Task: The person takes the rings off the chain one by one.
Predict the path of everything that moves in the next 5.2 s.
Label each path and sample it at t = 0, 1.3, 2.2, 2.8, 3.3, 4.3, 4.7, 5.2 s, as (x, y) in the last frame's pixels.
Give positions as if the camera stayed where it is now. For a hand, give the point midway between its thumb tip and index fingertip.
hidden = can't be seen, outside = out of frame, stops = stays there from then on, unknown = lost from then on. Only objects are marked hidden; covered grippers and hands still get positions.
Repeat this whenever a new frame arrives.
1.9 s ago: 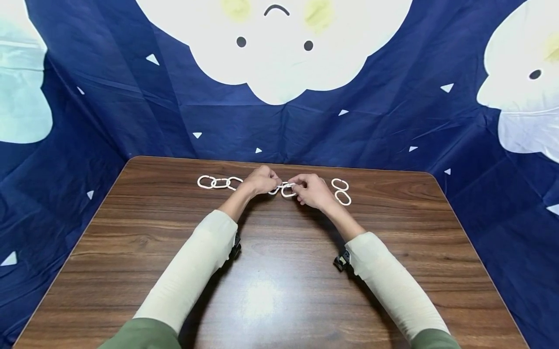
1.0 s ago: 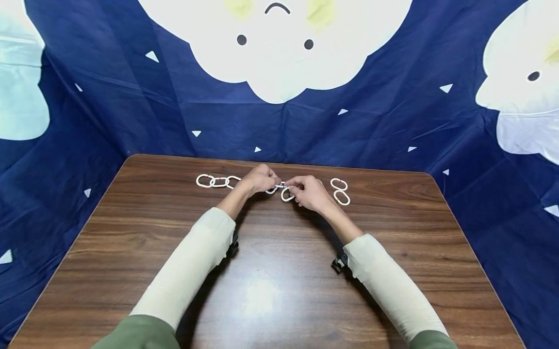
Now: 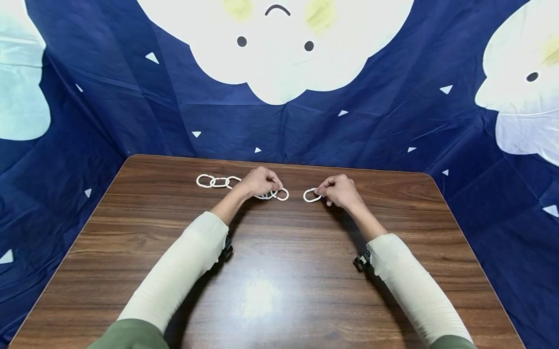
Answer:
right hand: (310, 192) (317, 192) (302, 189) (282, 194) stops

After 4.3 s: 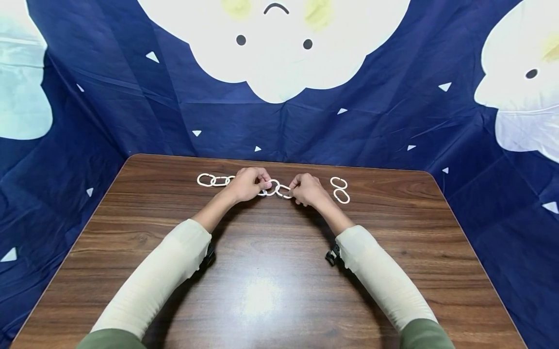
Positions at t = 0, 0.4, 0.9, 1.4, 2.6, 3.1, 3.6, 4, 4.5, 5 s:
white plastic ring: (285, 192) (285, 188) (284, 187) (287, 184) (307, 177) (313, 177) stops
white plastic ring: (272, 187) (272, 186) (274, 186) (273, 185) (279, 196) stops
left hand: (263, 185) (262, 185) (264, 186) (263, 187) (266, 202) (266, 204) (265, 203) (262, 202) (259, 198) (259, 193)
right hand: (283, 193) (282, 191) (280, 191) (283, 187) (305, 179) (313, 180) (314, 181) (315, 183) (319, 184) (315, 190)

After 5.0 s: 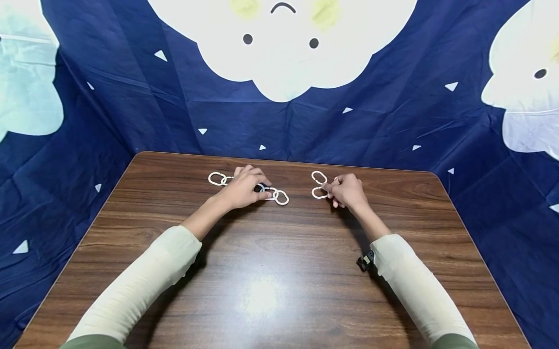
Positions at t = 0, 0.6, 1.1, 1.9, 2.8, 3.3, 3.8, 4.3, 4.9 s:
right hand: (320, 189) (307, 195) (292, 199) (278, 202) (280, 203) (276, 197) (272, 196) stops

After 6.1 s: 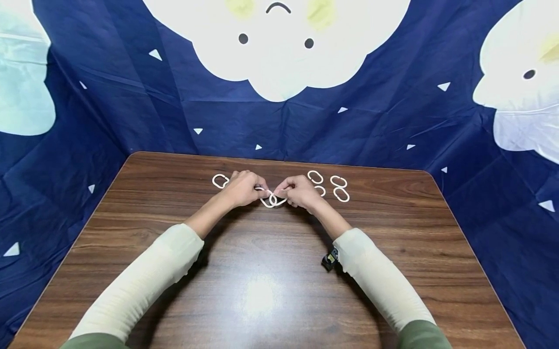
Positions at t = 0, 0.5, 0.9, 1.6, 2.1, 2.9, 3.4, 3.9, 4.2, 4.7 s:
white plastic ring: (279, 199) (290, 195) (297, 194) (298, 191) stops
left hand: (262, 195) (261, 195) (261, 195) (261, 190) (250, 184) (245, 194) (244, 199) stops
right hand: (269, 194) (281, 190) (290, 190) (296, 188) (297, 189) (299, 188) (298, 188) (281, 194) (271, 201) (266, 205)

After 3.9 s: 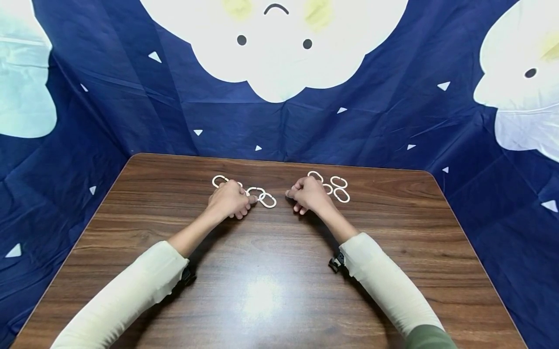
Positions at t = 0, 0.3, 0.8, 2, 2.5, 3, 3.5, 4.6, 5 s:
white plastic chain: (244, 190) (243, 189) (242, 188) (252, 187) (253, 187) (255, 188) (257, 188) (260, 191) (260, 194)
white plastic ring: (267, 200) (267, 200) (267, 202) (271, 206) (271, 205) (273, 203) (271, 205) (274, 208) (284, 202)
white plastic ring: (256, 194) (256, 194) (256, 194) (258, 201) (261, 198) (261, 200) (262, 204) stops
right hand: (281, 195) (271, 202) (266, 206) (266, 203) (267, 202) (262, 203) (260, 201) (264, 205) (279, 199)

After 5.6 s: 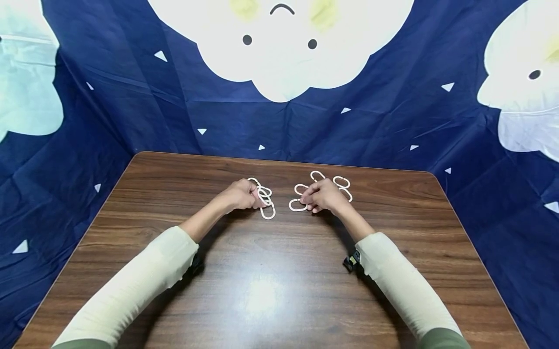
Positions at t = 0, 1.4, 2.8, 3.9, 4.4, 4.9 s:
white plastic ring: (298, 205) hidden hidden (309, 201) (309, 201) hidden
left hand: (252, 207) (257, 202) (253, 197) (252, 194) (252, 195) (254, 198)
right hand: (295, 203) (268, 212) (259, 202) (255, 201) (255, 202) (267, 205)

